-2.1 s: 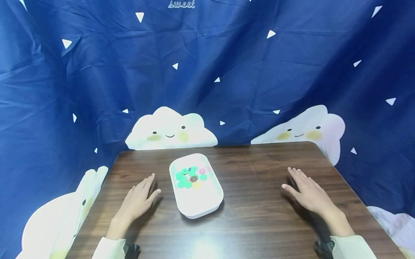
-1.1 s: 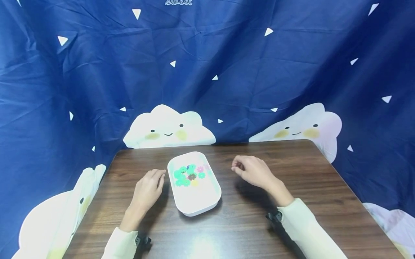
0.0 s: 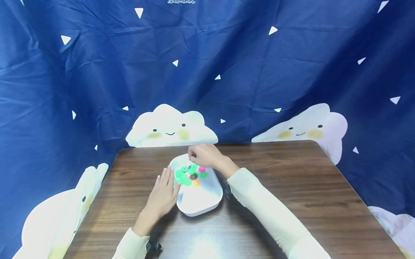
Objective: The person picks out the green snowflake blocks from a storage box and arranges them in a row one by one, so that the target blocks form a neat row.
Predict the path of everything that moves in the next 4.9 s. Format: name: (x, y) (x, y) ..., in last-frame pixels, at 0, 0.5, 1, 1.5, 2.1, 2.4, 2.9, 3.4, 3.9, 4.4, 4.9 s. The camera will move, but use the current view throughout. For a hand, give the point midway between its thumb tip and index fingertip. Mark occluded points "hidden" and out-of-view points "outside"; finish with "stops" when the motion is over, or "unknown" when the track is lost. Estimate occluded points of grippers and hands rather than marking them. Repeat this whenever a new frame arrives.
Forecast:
green snowflake block: (180, 173) (180, 173) (180, 173) (180, 173) (179, 175) (179, 175) (181, 175) (181, 169) (189, 158) (206, 150) (226, 149)
right hand: (196, 158) (188, 161) (185, 167) (181, 170) (186, 174) (187, 174) (188, 175) (187, 171) (194, 161) (210, 152) (230, 150)

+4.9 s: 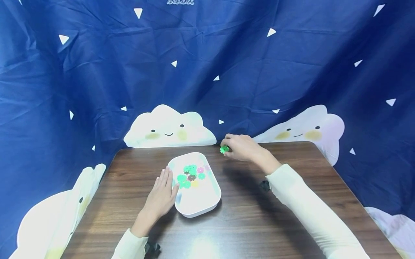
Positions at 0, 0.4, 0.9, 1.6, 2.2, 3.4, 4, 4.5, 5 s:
green snowflake block: (224, 150) (236, 154) (240, 159) (240, 165) (240, 169) hidden (239, 170) stops
right hand: (228, 151) (239, 155) (243, 161) (244, 166) (243, 170) (219, 164) (195, 167) (185, 174) (185, 174)

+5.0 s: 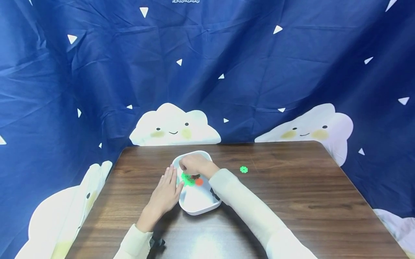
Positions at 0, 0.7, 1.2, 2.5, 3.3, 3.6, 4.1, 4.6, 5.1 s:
green snowflake block: (186, 178) (184, 177) (184, 176) (186, 167) (204, 158) (211, 158) (223, 159) (233, 161) (245, 161)
right hand: (189, 172) (191, 176) (190, 176) (190, 170) (207, 161) (214, 161) (227, 160) (238, 162) (249, 163)

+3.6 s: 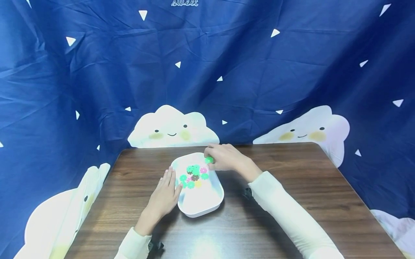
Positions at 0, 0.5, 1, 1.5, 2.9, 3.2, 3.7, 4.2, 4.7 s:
green snowflake block: (209, 160) (222, 161) (232, 163) (243, 163) (254, 168) (254, 170) stops
right hand: (213, 162) (226, 162) (237, 164) (248, 165) (258, 169) (257, 170) (255, 171) (255, 169) (236, 165)

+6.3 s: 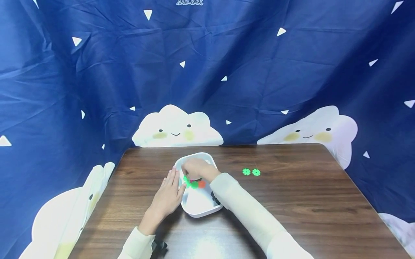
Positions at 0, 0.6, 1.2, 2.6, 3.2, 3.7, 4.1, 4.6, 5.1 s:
green snowflake block: (186, 178) (186, 178) (185, 175) (188, 175) (188, 175) (188, 175) (189, 176) (191, 173) (197, 166)
right hand: (192, 176) (192, 177) (191, 174) (196, 177) (197, 180) (196, 178) (198, 180) (196, 173) (204, 164)

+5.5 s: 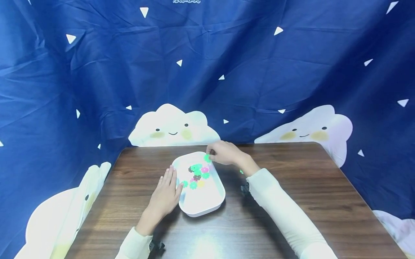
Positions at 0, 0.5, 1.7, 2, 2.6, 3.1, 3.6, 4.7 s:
green snowflake block: (208, 158) (225, 156) (261, 160) (265, 163) (264, 168) (263, 170) (262, 171) hidden
right hand: (213, 156) (231, 155) (267, 157) (272, 160) (273, 167) (271, 168) (271, 168) (215, 163)

